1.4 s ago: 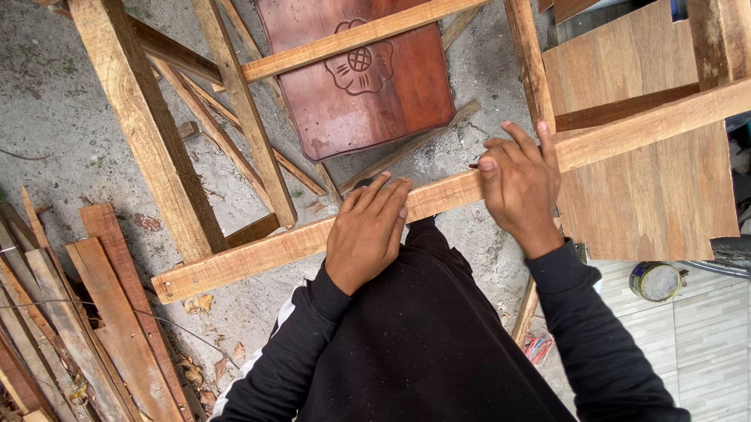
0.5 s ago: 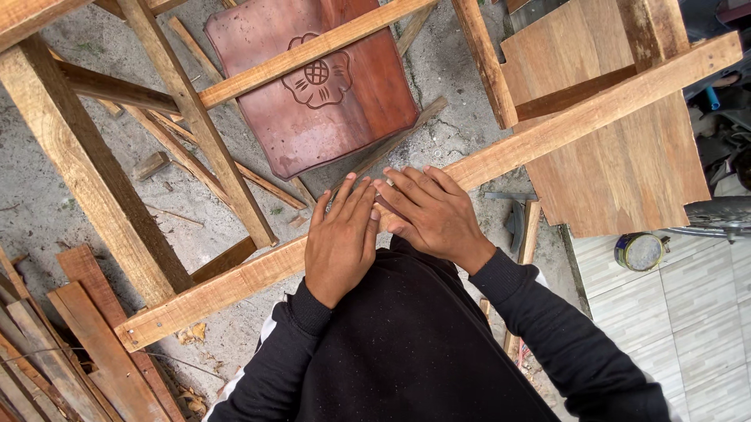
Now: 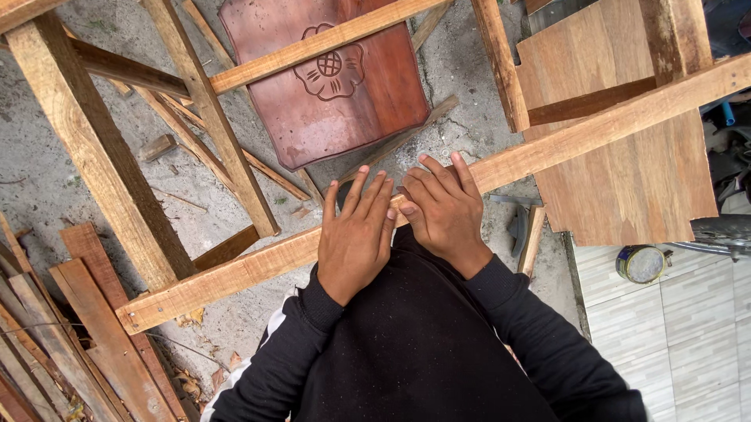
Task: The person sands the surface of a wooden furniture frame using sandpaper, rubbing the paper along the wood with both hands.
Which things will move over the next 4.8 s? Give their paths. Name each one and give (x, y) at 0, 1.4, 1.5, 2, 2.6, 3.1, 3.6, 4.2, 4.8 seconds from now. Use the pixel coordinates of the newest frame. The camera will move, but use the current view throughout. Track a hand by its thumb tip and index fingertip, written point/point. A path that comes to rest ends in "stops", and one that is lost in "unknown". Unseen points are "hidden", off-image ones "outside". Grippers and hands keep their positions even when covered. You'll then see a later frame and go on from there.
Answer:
folded reddish-brown sandpaper: (401, 191) (536, 130) (529, 131) (548, 131) (590, 112) (649, 84) (671, 71) (675, 78) (690, 71)
left hand: (393, 212)/(389, 181) (469, 181)/(465, 153) (468, 180)/(464, 153) (519, 168)/(514, 131) (577, 137)/(563, 108) (607, 121)/(594, 95) (607, 117)/(592, 97) (651, 111)/(634, 83) (654, 106)/(636, 90)
right hand: (414, 196)/(413, 185) (549, 131)/(526, 121) (541, 132)/(516, 123) (568, 131)/(534, 128) (611, 109)/(587, 108) (663, 75)/(637, 81) (694, 64)/(655, 75) (702, 69)/(668, 70) (704, 68)/(675, 70)

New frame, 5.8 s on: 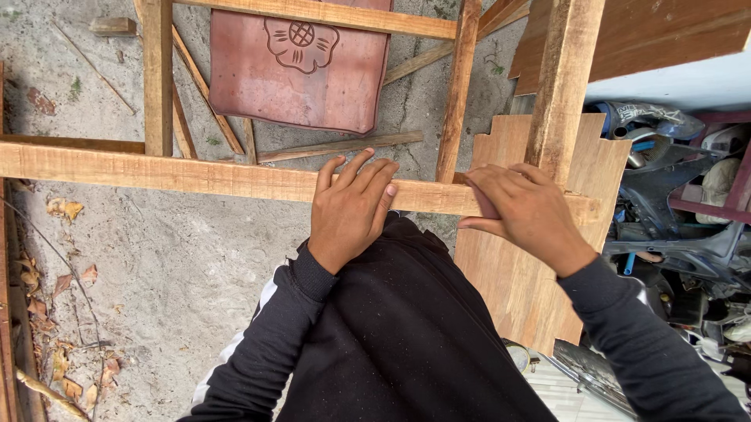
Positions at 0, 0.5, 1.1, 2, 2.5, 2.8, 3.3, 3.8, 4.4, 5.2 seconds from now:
folded reddish-brown sandpaper: (485, 199) (459, 201) (407, 193) (412, 193) (394, 191) (406, 194) (352, 191) (367, 190) (293, 182) (293, 184)
left hand: (394, 184)/(395, 164) (396, 185)/(397, 166) (339, 180)/(340, 160) (336, 170)/(340, 156) (335, 173)/(337, 159) (337, 171)/(340, 157) (327, 179)/(329, 155) (287, 175)/(290, 154) (249, 168)/(252, 147) (219, 171)/(224, 151)
right hand: (460, 231)/(471, 172) (430, 226)/(447, 173) (383, 223)/(400, 165) (394, 222)/(407, 171) (376, 221)/(390, 167) (384, 221)/(398, 166) (341, 217)/(351, 163) (340, 216)/(357, 162) (285, 210)/(296, 158) (275, 218)/(289, 157)

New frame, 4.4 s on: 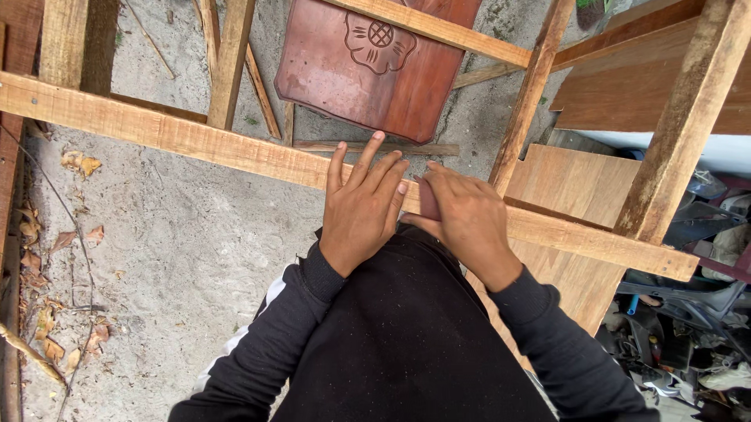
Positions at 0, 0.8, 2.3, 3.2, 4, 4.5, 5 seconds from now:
folded reddish-brown sandpaper: (428, 199) (430, 202) (305, 169) (219, 144) (132, 113) (116, 108) (16, 75)
left hand: (405, 183)/(403, 161) (379, 181)/(382, 161) (282, 167)/(284, 124) (168, 126)/(175, 92) (48, 101)/(53, 58) (13, 102)/(38, 66) outside
right hand: (412, 225)/(439, 177) (403, 231)/(430, 175) (294, 186)/(308, 134) (206, 175)/(231, 121) (105, 125)/(140, 64) (102, 129)/(118, 66) (2, 81)/(50, 40)

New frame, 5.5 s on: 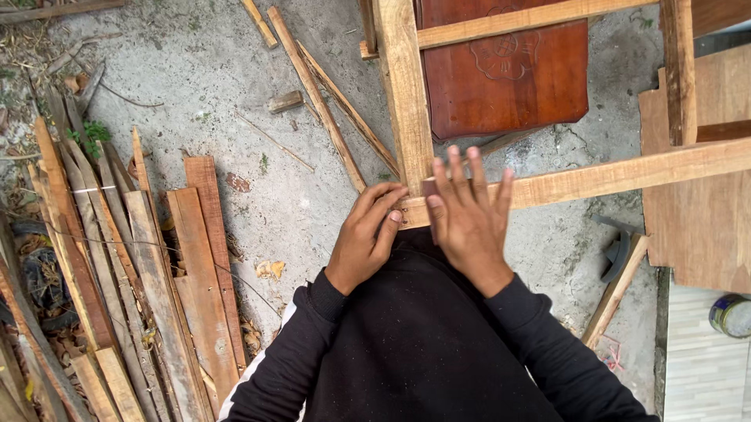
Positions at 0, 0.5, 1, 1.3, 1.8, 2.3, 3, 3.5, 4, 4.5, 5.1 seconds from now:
folded reddish-brown sandpaper: (429, 188) (454, 167) (412, 167) (420, 168) (426, 168) hidden hidden hidden hidden hidden hidden
left hand: (399, 213)/(404, 190) (394, 202)/(403, 192) (421, 139)/(453, 115) (415, 157)/(450, 137) (412, 164)/(450, 151) (410, 102)/(435, 99) (412, 91)/(447, 86) (414, 77)/(440, 73) (413, 62)/(443, 57) (411, 40)/(439, 36) (410, 1)/outside
right hand: (432, 199)/(437, 159) (450, 175)/(464, 143) (409, 171)/(436, 150) (423, 172)/(452, 162) (425, 174)/(452, 162) (423, 137)/(447, 137) (436, 104)/(449, 113) (433, 81)/(455, 90) (418, 64)/(436, 73) (419, 62)/(442, 67) (421, 59)/(443, 68)

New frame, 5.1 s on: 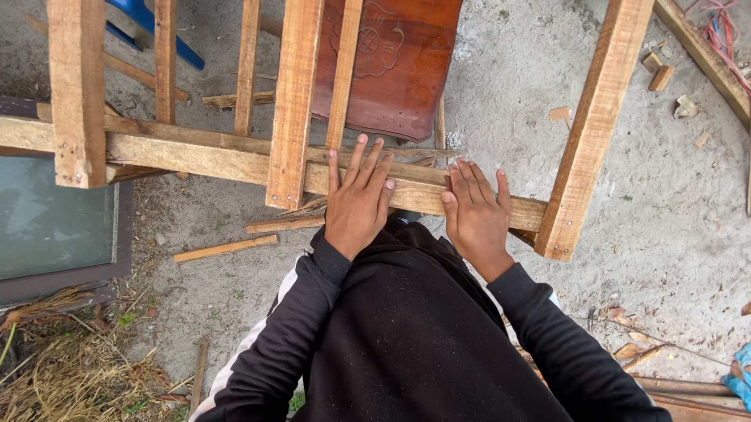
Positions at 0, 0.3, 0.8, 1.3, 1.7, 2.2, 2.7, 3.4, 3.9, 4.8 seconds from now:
folded reddish-brown sandpaper: hidden hidden hidden hidden hidden (363, 175) (439, 184) (495, 196) (487, 196) (453, 201)
left hand: (390, 181)/(389, 156) (373, 176)/(370, 148) (368, 174)/(371, 153) (369, 175)/(370, 154) (362, 178)/(367, 151) (355, 181)/(360, 146) (428, 209)/(434, 169) (476, 219)/(481, 180) (444, 209)/(443, 172) (373, 205)/(374, 165)
right hand: (443, 190)/(449, 167) (409, 188)/(414, 164) (407, 212)/(426, 166) (385, 200)/(398, 157) (378, 195)/(389, 156) (363, 183)/(368, 162) (439, 192)/(446, 173) (494, 208)/(502, 184) (472, 203)/(482, 186) (394, 185)/(408, 163)

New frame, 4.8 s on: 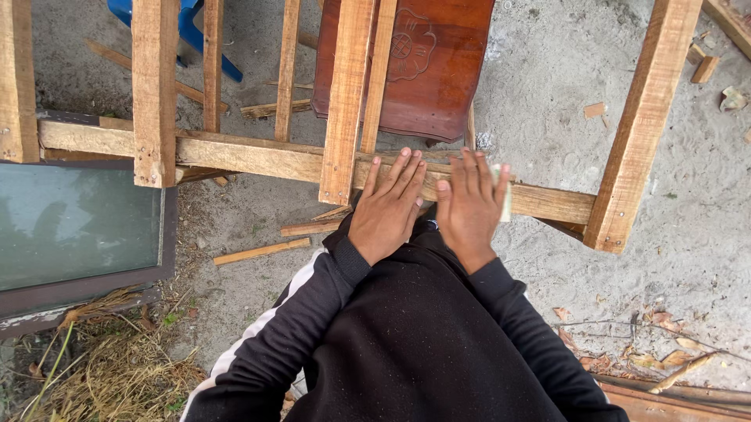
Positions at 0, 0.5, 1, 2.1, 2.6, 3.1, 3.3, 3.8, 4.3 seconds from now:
folded reddish-brown sandpaper: (501, 193) (451, 183) (466, 181) (454, 175) (406, 164) (400, 158) (384, 156) hidden hidden
left hand: (421, 199)/(422, 161) (409, 195)/(411, 155) (397, 197)/(398, 156) (385, 183)/(386, 151) (361, 180)/(370, 157) (360, 177)/(372, 160) (357, 179)/(373, 154) (357, 176)/(370, 144) (351, 169)/(359, 126)
right hand: (441, 180)/(453, 158) (437, 186)/(459, 159) (426, 188)/(433, 163) (432, 172)/(438, 175) (384, 182)/(413, 154) (390, 170)/(400, 139) (372, 165)/(384, 137) (366, 162)/(374, 151) (379, 168)/(388, 151)

